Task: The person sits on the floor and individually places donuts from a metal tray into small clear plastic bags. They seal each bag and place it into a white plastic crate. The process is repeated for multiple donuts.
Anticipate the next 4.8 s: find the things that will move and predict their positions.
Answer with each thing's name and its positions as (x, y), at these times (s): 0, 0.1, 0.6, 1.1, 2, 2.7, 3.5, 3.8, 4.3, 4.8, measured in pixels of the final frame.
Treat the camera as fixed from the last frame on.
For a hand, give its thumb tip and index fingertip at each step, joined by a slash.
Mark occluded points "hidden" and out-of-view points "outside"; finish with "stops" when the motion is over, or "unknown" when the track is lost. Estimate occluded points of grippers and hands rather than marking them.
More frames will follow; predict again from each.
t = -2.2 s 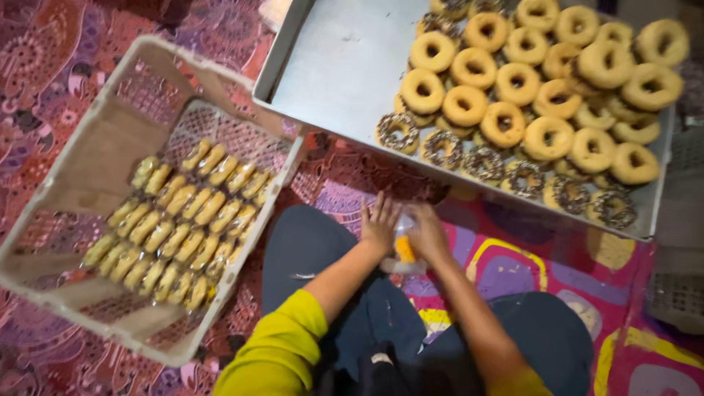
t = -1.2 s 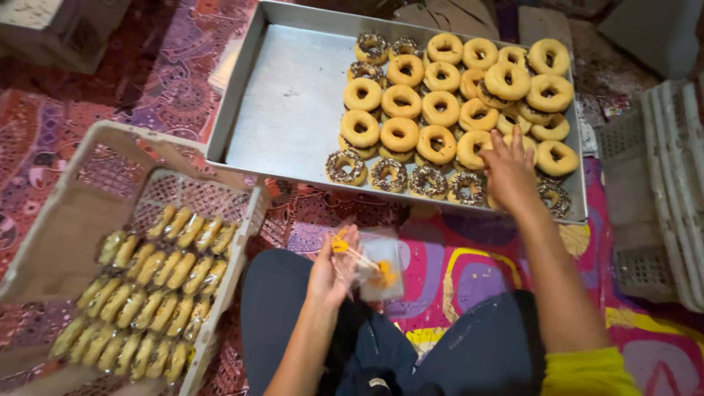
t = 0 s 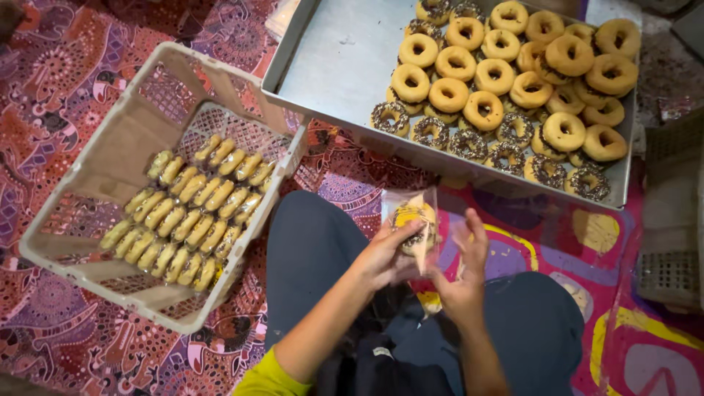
chocolate sprinkle donut: (414, 229) (412, 237) (425, 307) (395, 308) (395, 295) (338, 228) (317, 237) (316, 237) (344, 231) (446, 226)
clear plastic bag with yellow logo: (411, 223) (412, 233) (425, 303) (395, 306) (391, 286) (338, 228) (317, 237) (317, 237) (346, 232) (446, 226)
left hand: (420, 230)/(416, 208) (424, 244)/(402, 202) (420, 287)/(426, 281) (383, 285)/(402, 279) (368, 229)/(370, 235) (323, 221)/(324, 220) (295, 250)/(299, 245) (293, 250)/(299, 245) (319, 241)/(325, 236) (397, 238)/(389, 212)
right hand: (432, 256)/(455, 226) (439, 250)/(432, 239) (450, 277)/(456, 269) (395, 326)/(385, 288) (388, 304)/(385, 279) (365, 217)/(357, 216) (348, 246)/(345, 242) (383, 238)/(379, 234) (430, 236)/(429, 234) (446, 228)/(450, 228)

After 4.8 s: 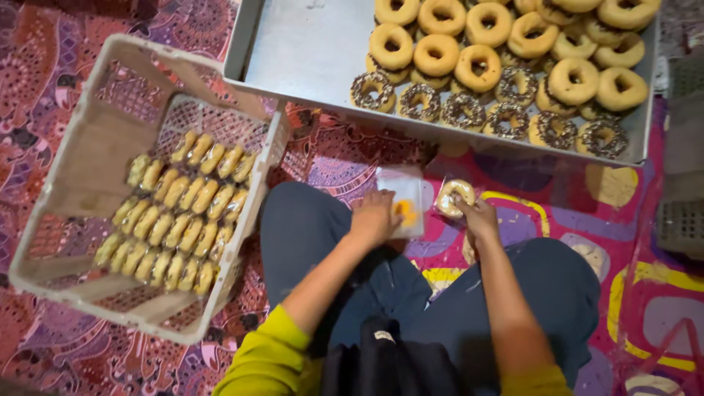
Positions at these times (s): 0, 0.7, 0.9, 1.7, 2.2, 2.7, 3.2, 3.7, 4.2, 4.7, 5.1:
chocolate sprinkle donut: (479, 67) (479, 67) (479, 67) (438, 231) (439, 233) (454, 274) (432, 306) (416, 311) (305, 245) (425, 207) (471, 200)
clear plastic bag with yellow logo: hidden (396, 208) (384, 177) (401, 175) (429, 208) (453, 268) (433, 307) (416, 311) (303, 244) (425, 207) (471, 201)
left hand: (401, 219)/(390, 191) (379, 204)/(368, 159) (362, 174)/(355, 165) (372, 144)/(397, 143) (439, 210)/(445, 196) (442, 243)/(438, 219) (429, 286)/(441, 282) (376, 251)/(419, 249) (291, 267)/(290, 266) (367, 258)/(361, 229) (389, 219)/(380, 170)
right hand: (454, 200)/(459, 199) (384, 192)/(384, 185) (390, 207)/(383, 191) (471, 223)/(448, 206) (460, 249)/(461, 215) (471, 242)/(468, 231) (519, 264)/(527, 247) (417, 301)/(413, 282) (337, 244)/(334, 242) (431, 215)/(438, 205) (404, 186)/(401, 173)

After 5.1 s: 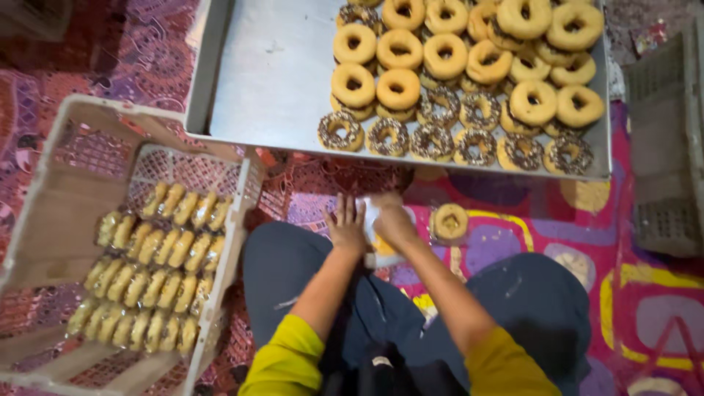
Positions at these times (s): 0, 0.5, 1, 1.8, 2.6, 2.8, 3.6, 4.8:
chocolate sprinkle donut: (353, 85) (353, 85) (353, 83) (397, 247) (439, 322) (414, 322) (355, 277) (453, 220)
clear plastic bag with yellow logo: (383, 235) (368, 221) (307, 213) (388, 236) (444, 337) (425, 337) (349, 286) (457, 222)
left hand: (375, 249)/(362, 202) (358, 205)/(336, 193) (275, 195)/(300, 184) (397, 239)/(399, 211) (430, 309)/(436, 297) (411, 329)/(422, 316) (321, 293)/(326, 285) (442, 231)/(435, 218)
right hand: (386, 216)/(381, 203) (373, 233)/(364, 214) (341, 103)/(352, 92) (424, 276)/(424, 237) (450, 317)/(450, 299) (491, 293)/(499, 283) (380, 270)/(373, 263) (463, 232)/(468, 224)

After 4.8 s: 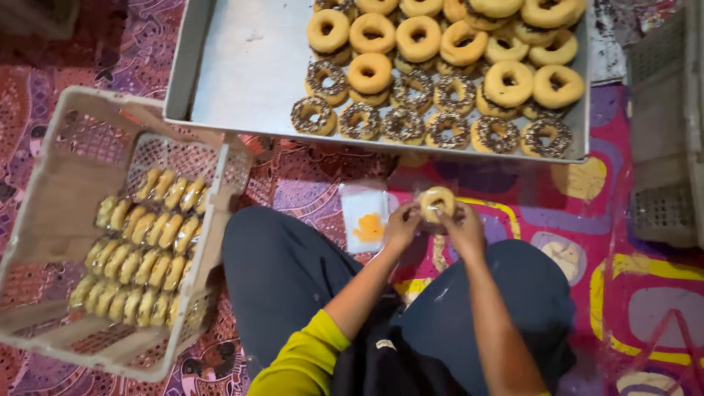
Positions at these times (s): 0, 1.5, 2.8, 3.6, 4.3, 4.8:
chocolate sprinkle donut: (508, 84) (508, 84) (508, 84) (496, 126) (425, 289) (404, 262)
clear plastic bag with yellow logo: hidden hidden (309, 205) (323, 219) (418, 262) (404, 260)
left hand: (422, 213)/(416, 201) (125, 174)/(102, 156) (294, 180)/(316, 177) (310, 200)/(335, 191) (419, 263)/(425, 243) (402, 265)/(391, 243)

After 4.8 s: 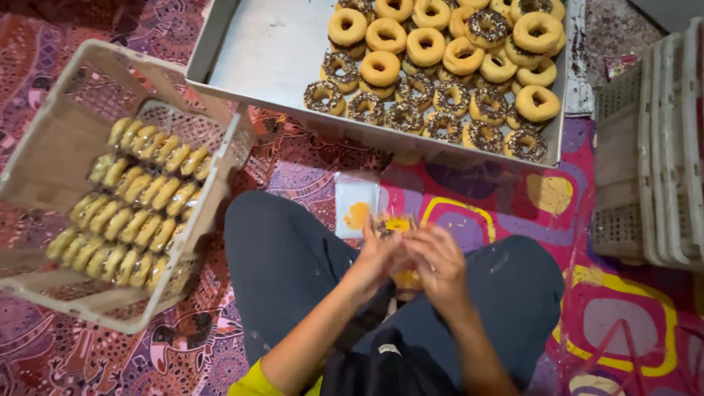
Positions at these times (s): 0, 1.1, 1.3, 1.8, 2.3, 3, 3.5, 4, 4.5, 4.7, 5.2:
chocolate sprinkle donut: (396, 236) (398, 293) (384, 277) (359, 267) (337, 270) (320, 240) (421, 207) stops
chocolate sprinkle donut: (537, 103) (537, 103) (537, 103) (537, 103) (537, 103) (537, 103) (537, 103) (537, 103) (537, 103) (520, 94) (423, 246)
clear plastic bag with yellow logo: (397, 233) (409, 292) (389, 275) (364, 270) (339, 273) (318, 240) (421, 207) stops
clear plastic bag with yellow logo: hidden hidden hidden hidden hidden hidden (354, 208) (347, 198) (340, 190) (349, 193) (416, 193)
left hand: (395, 237)/(385, 220) (394, 273)/(403, 273) (381, 255)/(391, 255) (362, 266)/(376, 266) (322, 236)/(332, 228) (304, 257)/(298, 242) (346, 225)/(342, 176) (338, 195)/(318, 154) (325, 177)/(340, 176) (333, 172)/(347, 172) (400, 172)/(416, 172)
right hand: (418, 255)/(419, 238) (444, 250)/(449, 245) (422, 256)/(422, 242) (456, 249)/(458, 222) (349, 245)/(342, 243) (339, 240)/(343, 228) (354, 193)/(353, 177) (336, 181)/(342, 175) (478, 128)/(487, 112) (512, 105)/(524, 94) (449, 248)/(429, 234)

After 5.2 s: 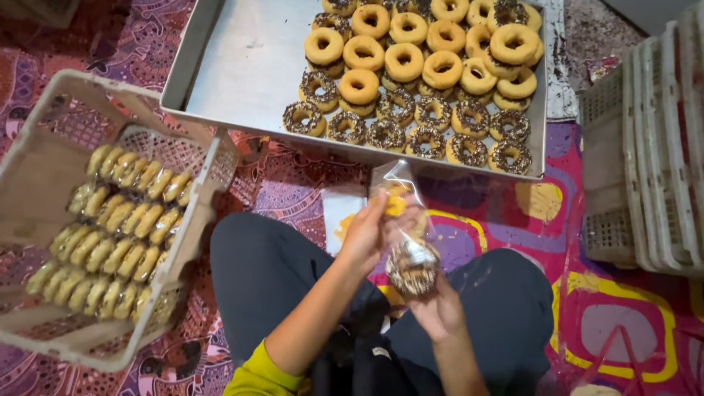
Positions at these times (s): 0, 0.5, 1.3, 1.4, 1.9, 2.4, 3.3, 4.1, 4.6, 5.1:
chocolate sprinkle donut: (412, 267) (414, 244) (402, 318) (390, 309) (397, 329) (393, 317) (368, 317) (282, 268) (372, 232) (421, 224)
clear plastic bag with yellow logo: (400, 215) (403, 225) (412, 312) (404, 304) (415, 323) (396, 313) (373, 317) (283, 266) (373, 232) (421, 224)
left hand: (382, 195)/(400, 192) (416, 237)/(421, 227) (399, 292)/(410, 287) (391, 285)/(404, 276) (394, 303)/(406, 299) (389, 288)/(401, 283) (370, 301)/(384, 300) (262, 292)/(260, 290) (319, 282)/(310, 257) (340, 240)/(332, 193)
right hand: (439, 268)/(419, 253) (426, 262)/(439, 227) (434, 277)/(439, 276) (447, 270)/(453, 270) (449, 278)/(451, 275) (402, 291)/(403, 277) (451, 296)/(456, 255) (306, 269)/(303, 269) (377, 237)/(383, 229) (339, 209)/(336, 197)

